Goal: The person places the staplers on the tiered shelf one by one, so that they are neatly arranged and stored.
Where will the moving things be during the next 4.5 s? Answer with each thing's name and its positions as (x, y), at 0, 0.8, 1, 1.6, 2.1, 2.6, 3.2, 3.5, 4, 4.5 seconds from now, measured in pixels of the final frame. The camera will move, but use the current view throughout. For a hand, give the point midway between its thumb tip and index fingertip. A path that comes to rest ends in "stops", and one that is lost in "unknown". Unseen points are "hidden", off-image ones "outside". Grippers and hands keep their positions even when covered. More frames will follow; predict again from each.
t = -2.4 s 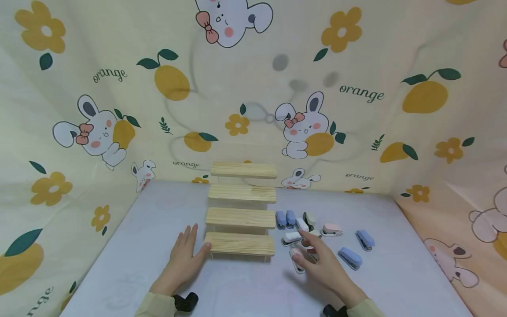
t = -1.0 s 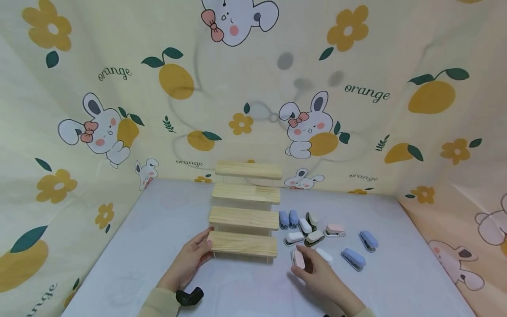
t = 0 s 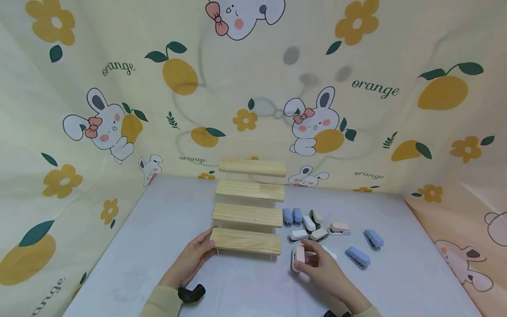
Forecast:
pink mini stapler: (298, 258) (293, 227) (292, 220) (272, 196) (249, 163) (235, 159) stops
right hand: (301, 250) (297, 223) (294, 215) (275, 191) (253, 160) (239, 155) (240, 156) (249, 166) (285, 194) (300, 213)

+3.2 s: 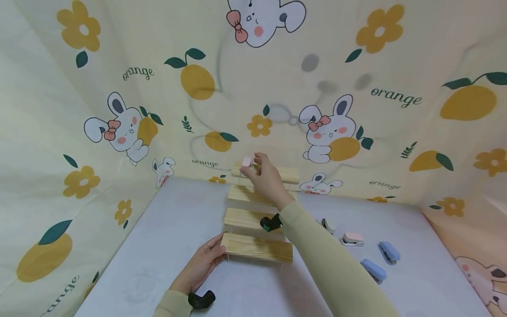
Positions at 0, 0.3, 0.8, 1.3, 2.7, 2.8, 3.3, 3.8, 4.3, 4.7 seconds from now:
white mini stapler: (306, 245) (306, 245) (306, 245) (306, 245) (306, 245) (306, 245) (304, 244) (306, 248) (309, 241) (307, 226)
right hand: (253, 161) (262, 172) (299, 202) (313, 221) (307, 241) (308, 241) (308, 240) (310, 243) (312, 235) (311, 221)

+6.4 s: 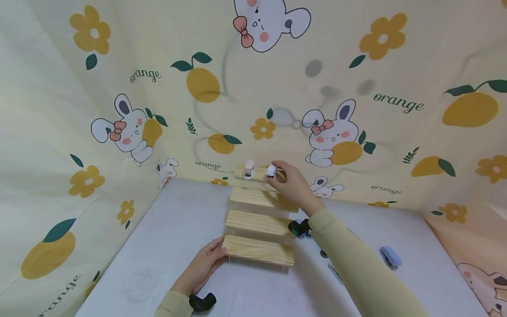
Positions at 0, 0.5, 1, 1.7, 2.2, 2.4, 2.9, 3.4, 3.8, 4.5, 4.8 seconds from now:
right hand: (273, 171) (275, 168) (276, 168) (298, 194) (323, 220) (331, 228) (335, 244) (335, 255) (333, 259) (340, 270) (343, 272)

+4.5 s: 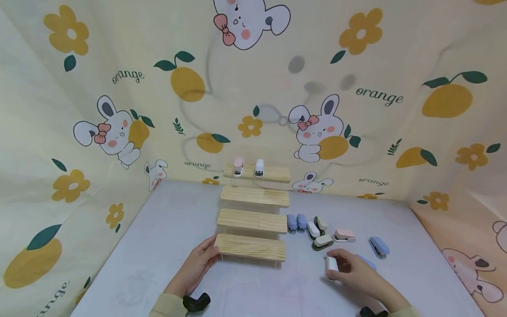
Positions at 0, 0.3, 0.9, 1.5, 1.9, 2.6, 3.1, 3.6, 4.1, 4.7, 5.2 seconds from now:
white mini stapler: (331, 267) (330, 268) (330, 268) (325, 258) (323, 233) (303, 188) (290, 174) (284, 170) stops
right hand: (330, 263) (333, 264) (332, 266) (328, 255) (324, 232) (305, 189) (292, 174) (286, 169) (287, 168) (288, 169) (294, 172)

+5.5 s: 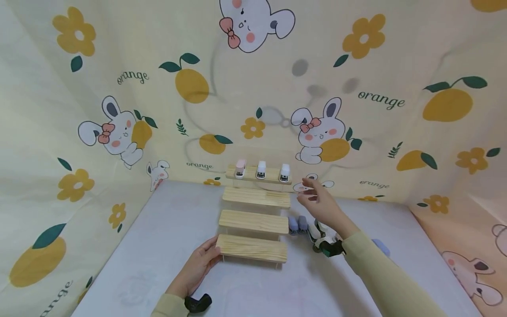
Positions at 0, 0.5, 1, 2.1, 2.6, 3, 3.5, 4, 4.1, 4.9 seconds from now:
pale green mini stapler: (321, 245) (321, 245) (321, 245) (323, 243) (323, 243) (324, 243) (325, 243) (326, 244) (326, 241) (297, 220)
right hand: (304, 188) (318, 215) (329, 230) (329, 241) (329, 241) (329, 242) (329, 241) (330, 241) (330, 238) (302, 218)

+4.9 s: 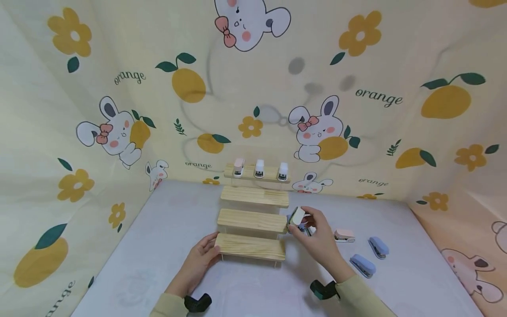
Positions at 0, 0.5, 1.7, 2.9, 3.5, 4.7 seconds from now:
pale green mini stapler: (295, 218) (278, 202) (245, 192) (236, 188) stops
right hand: (300, 217) (283, 202) (250, 193) (242, 190) (253, 198) (300, 212)

